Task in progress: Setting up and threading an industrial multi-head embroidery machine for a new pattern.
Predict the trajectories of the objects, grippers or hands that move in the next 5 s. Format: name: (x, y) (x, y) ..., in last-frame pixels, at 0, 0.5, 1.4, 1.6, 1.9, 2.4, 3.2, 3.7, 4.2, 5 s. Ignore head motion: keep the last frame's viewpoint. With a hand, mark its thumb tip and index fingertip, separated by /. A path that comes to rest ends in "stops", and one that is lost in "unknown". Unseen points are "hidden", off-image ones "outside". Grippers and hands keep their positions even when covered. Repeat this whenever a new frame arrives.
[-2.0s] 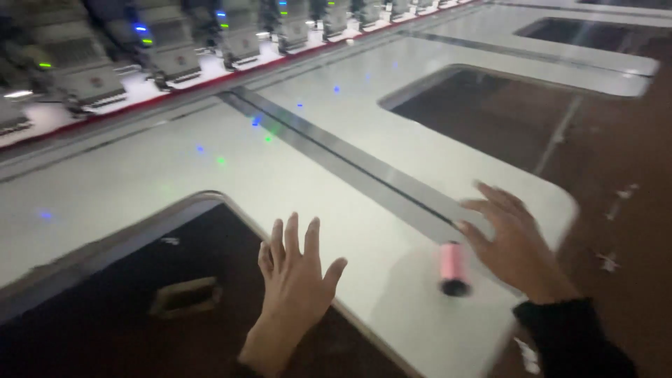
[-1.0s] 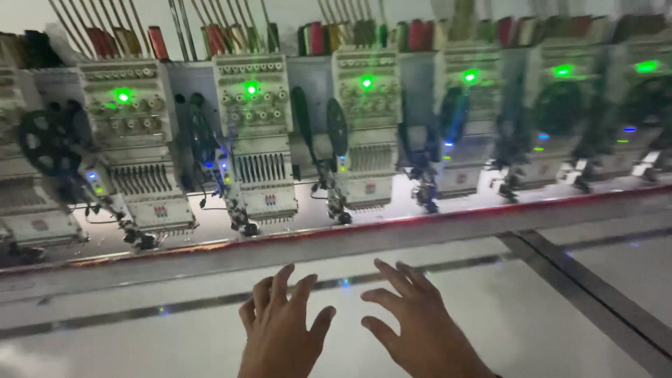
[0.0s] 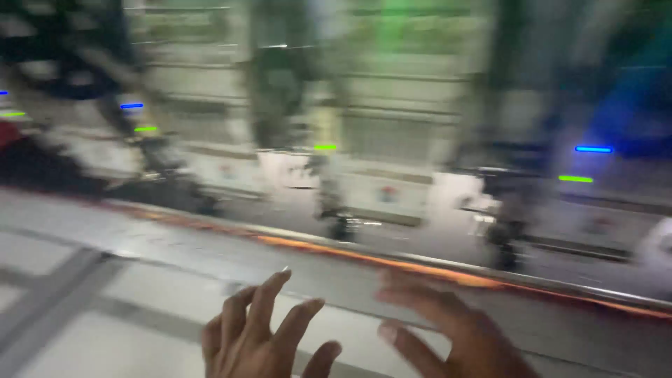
thin embroidery thread: hidden hidden hidden hidden hidden (174, 189) (201, 181) (201, 180) (197, 183) (195, 200)
left hand: (337, 349)/(316, 301) (196, 227)/(179, 196) (177, 158)/(172, 154) (178, 157)/(179, 162) (169, 227)/(172, 224) (172, 192)/(178, 205) (194, 184)/(196, 190) (199, 180)/(202, 186) (196, 189)/(192, 194) (193, 202)/(194, 202)
right hand: (387, 332)/(377, 298) (189, 225)/(195, 208) (196, 188)/(198, 196) (197, 187)/(204, 197) (176, 161)/(186, 160) (179, 195)/(173, 192) (204, 173)/(208, 176) (204, 178)/(206, 182) (199, 180)/(203, 181) (198, 203)/(199, 200)

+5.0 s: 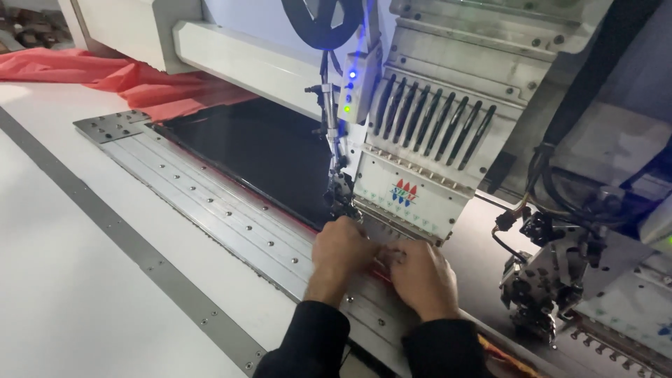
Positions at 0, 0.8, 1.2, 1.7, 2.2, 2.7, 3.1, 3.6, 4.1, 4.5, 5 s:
thin embroidery thread: (380, 249) (396, 242) stops
left hand: (375, 249)/(371, 247) (387, 236)/(385, 227) (390, 238)/(386, 232) stops
right hand: (396, 261)/(385, 250) (402, 252)/(403, 253) stops

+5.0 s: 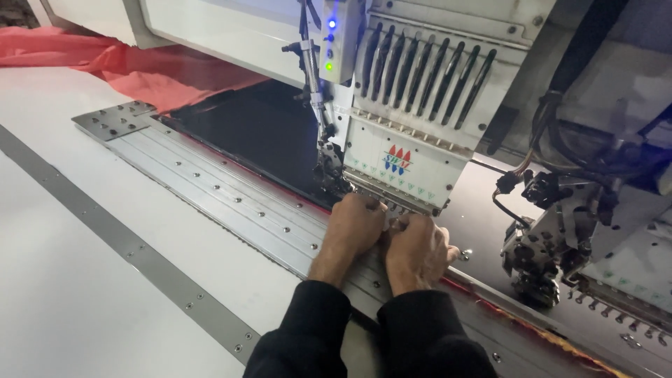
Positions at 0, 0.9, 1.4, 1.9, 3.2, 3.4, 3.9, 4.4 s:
thin embroidery thread: (391, 214) (390, 214) (392, 214) (396, 217) (391, 228) hidden hidden hidden
left hand: (381, 212)/(380, 205) (381, 210)/(377, 203) (383, 208)/(378, 200) (389, 208)/(387, 200) (385, 228)/(375, 226) (342, 153)/(353, 163) (363, 209)/(369, 209) (359, 169)/(360, 174)
right hand: (399, 222)/(397, 223) (402, 223)/(399, 223) (400, 221)/(398, 222) (411, 226)/(397, 218) (406, 229)/(399, 224) (405, 227)/(399, 223) (412, 237)/(403, 236) (414, 186)/(402, 184)

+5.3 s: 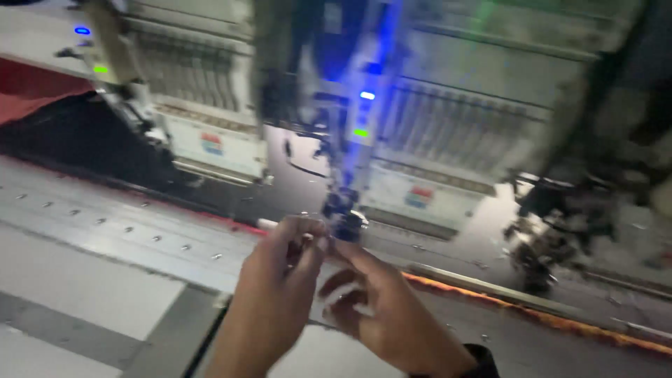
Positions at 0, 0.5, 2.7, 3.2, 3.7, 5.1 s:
left hand: (320, 243)/(326, 235) (458, 275)/(433, 294) unknown
right hand: (321, 312)/(322, 242) (439, 338)/(438, 350) unknown

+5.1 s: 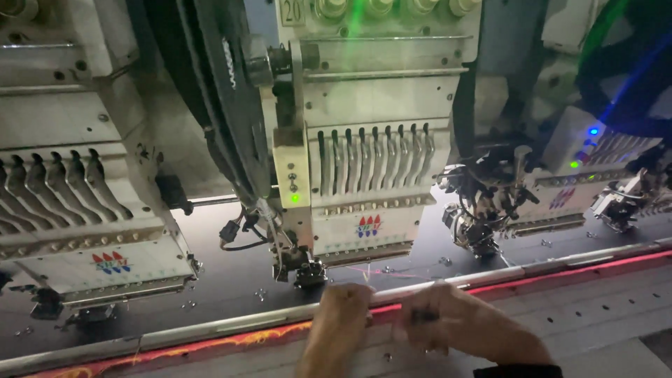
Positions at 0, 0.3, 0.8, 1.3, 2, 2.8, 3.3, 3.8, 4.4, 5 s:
thin pink thread: (380, 273) (364, 270) (375, 273) (356, 281) (348, 283) (371, 294) (368, 276) hidden hidden hidden
left hand: (364, 301)/(380, 302) (398, 374)/(415, 377) (376, 310)/(388, 306) (360, 329)/(371, 337) (351, 337)/(366, 343) (360, 288)/(374, 287) (376, 342)/(396, 354) (361, 323)/(378, 322) (364, 322)/(389, 345) (454, 277)/(461, 326)
right hand: (400, 326)/(403, 340) (381, 285)/(373, 285) (394, 304)/(388, 327) (356, 273)/(361, 270) (349, 277)/(373, 262) (389, 331)/(391, 341) (367, 284)/(354, 290) (354, 261)/(346, 252) (365, 262)/(360, 252) (458, 325)/(459, 339)

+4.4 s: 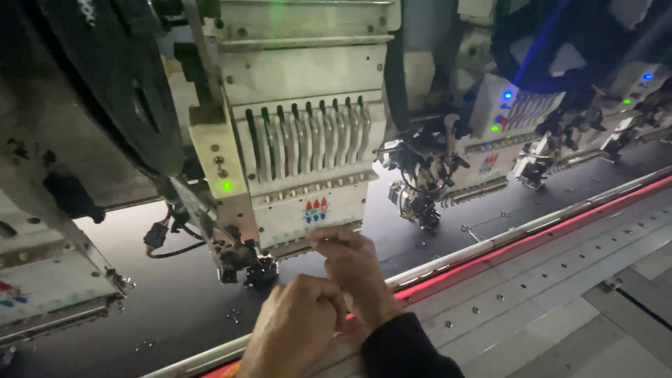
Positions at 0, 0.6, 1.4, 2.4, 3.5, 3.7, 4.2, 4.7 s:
thin white thread: hidden hidden (360, 244) (374, 260) hidden hidden hidden hidden
left hand: (318, 310)/(346, 328) (399, 246)/(411, 294) (321, 204)/(327, 284) (407, 312)/(424, 310) unknown
right hand: (314, 248)/(308, 239) (408, 293)/(410, 307) (377, 248)/(384, 244) (388, 270)/(373, 268) unknown

